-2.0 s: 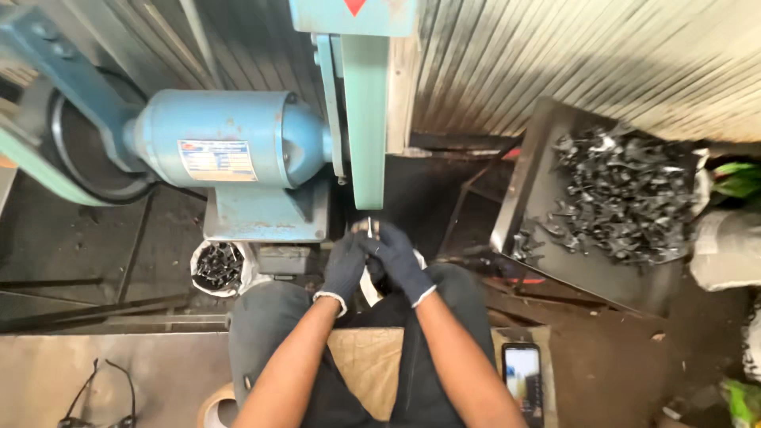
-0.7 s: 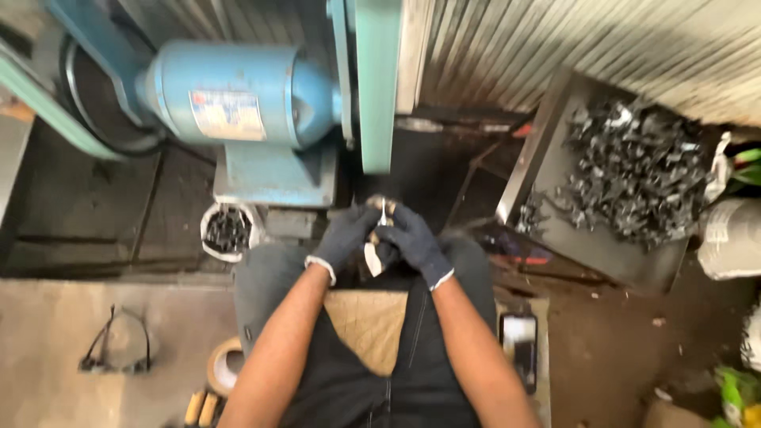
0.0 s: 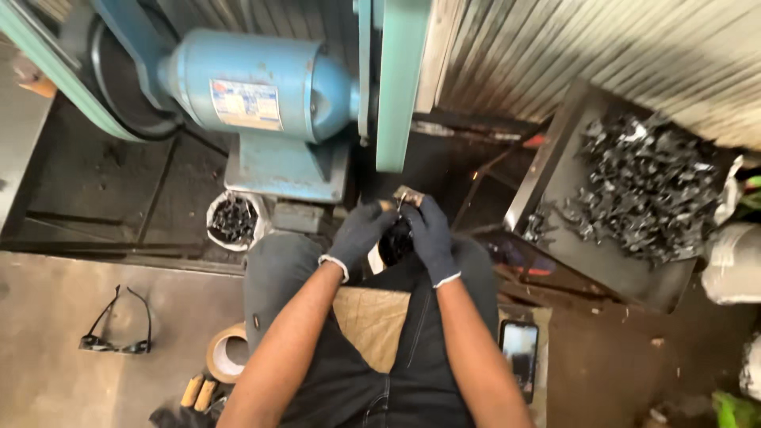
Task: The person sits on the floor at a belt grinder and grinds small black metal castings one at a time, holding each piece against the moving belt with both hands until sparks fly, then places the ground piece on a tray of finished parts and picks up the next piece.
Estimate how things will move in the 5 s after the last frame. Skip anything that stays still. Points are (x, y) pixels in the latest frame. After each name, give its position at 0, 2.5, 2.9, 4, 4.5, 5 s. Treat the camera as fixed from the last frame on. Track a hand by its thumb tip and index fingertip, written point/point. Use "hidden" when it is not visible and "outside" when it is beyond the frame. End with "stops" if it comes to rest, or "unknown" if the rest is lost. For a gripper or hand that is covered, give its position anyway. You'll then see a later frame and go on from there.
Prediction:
small black metal casting: (404, 200) hidden (417, 215) (399, 199) (427, 192) (399, 203)
left hand: (392, 209)/(390, 214) (396, 273)/(390, 255) (404, 229)/(400, 213) (391, 203)/(382, 207) (414, 198)/(411, 201) (391, 205)/(379, 210)

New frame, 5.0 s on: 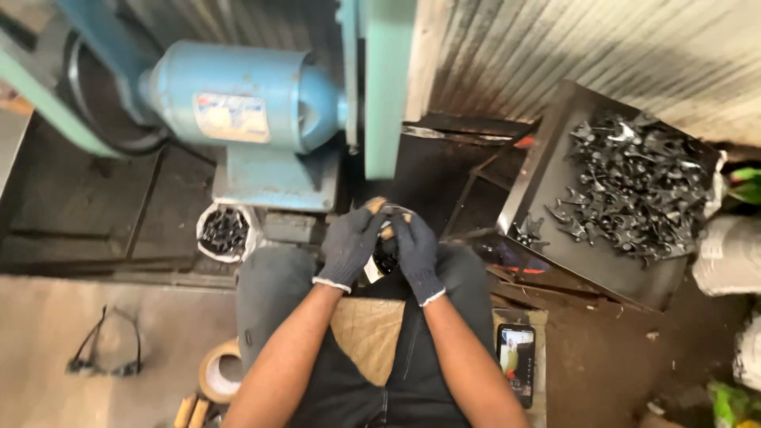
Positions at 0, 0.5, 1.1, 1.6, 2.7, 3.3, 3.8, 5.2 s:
small black metal casting: (392, 210) (409, 196) (378, 192) (384, 195) (381, 213) (384, 193) (400, 191) (381, 191)
left hand: (384, 213)/(372, 218) (400, 202)/(385, 214) (374, 198)/(380, 200) (376, 194)/(371, 209) (363, 211)/(360, 207) (376, 200)/(369, 208) (399, 199)/(393, 204) (374, 196)/(378, 204)
right hand: (397, 217)/(390, 209) (414, 206)/(411, 198) (388, 202)/(388, 200) (387, 204)/(384, 206) (386, 217)/(381, 216) (392, 201)/(389, 203) (411, 189)/(406, 194) (378, 193)/(371, 188)

